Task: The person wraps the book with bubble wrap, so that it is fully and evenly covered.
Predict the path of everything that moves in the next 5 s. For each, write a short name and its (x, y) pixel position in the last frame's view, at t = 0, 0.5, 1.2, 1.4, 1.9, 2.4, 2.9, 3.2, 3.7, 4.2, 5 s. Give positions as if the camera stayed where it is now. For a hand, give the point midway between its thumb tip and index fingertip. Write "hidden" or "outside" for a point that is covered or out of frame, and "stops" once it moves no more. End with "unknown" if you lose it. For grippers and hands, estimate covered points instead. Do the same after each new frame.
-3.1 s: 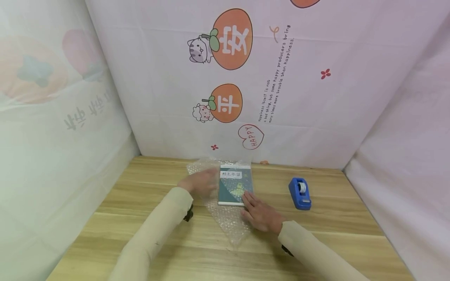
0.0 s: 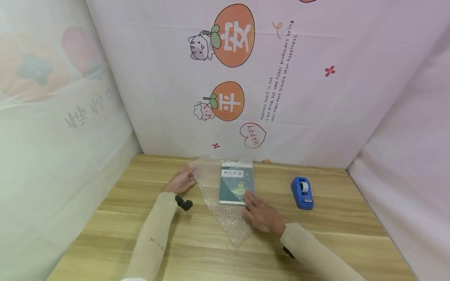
left hand: (202, 168) (206, 172) (209, 171) (211, 170) (217, 167) (225, 167) (229, 170) (231, 171) (234, 173) (236, 176) (238, 185)

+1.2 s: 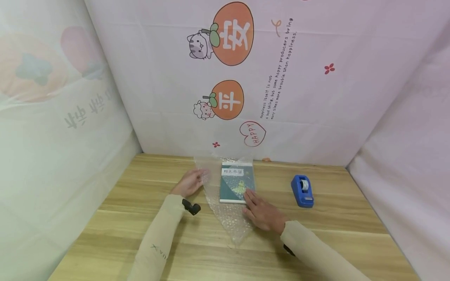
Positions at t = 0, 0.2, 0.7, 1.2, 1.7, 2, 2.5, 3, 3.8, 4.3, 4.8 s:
left hand: (209, 170) (211, 169) (217, 166) (225, 166) (229, 169) (231, 170) (234, 172) (237, 175) (238, 183) stops

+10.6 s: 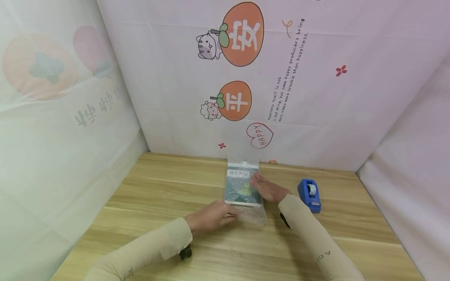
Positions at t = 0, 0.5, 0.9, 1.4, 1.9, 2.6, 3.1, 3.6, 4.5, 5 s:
clear bubble wrap sheet: (244, 192) (244, 187) (244, 184) stops
left hand: (245, 218) (245, 200) (246, 187) (247, 181) (246, 181) (246, 182) (246, 182) (243, 177) (247, 204) (247, 202)
right hand: (256, 178) (258, 174) (259, 173) (258, 174) (260, 175) (255, 178) (254, 186) (254, 186) unknown

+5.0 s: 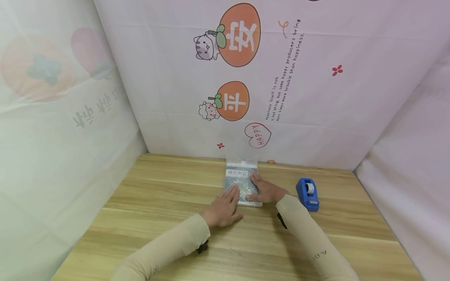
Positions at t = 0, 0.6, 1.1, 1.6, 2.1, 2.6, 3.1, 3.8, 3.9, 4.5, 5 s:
right hand: (253, 186) (254, 185) (254, 185) (253, 185) (255, 179) (258, 166) (256, 152) (250, 144) (250, 144) stops

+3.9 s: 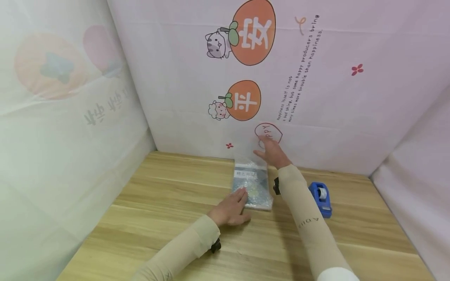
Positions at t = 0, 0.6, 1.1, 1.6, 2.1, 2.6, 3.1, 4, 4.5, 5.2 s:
right hand: (260, 145) (260, 143) (259, 141) (257, 145) (258, 148) (258, 156) (259, 165) (259, 181) (259, 185) (258, 188)

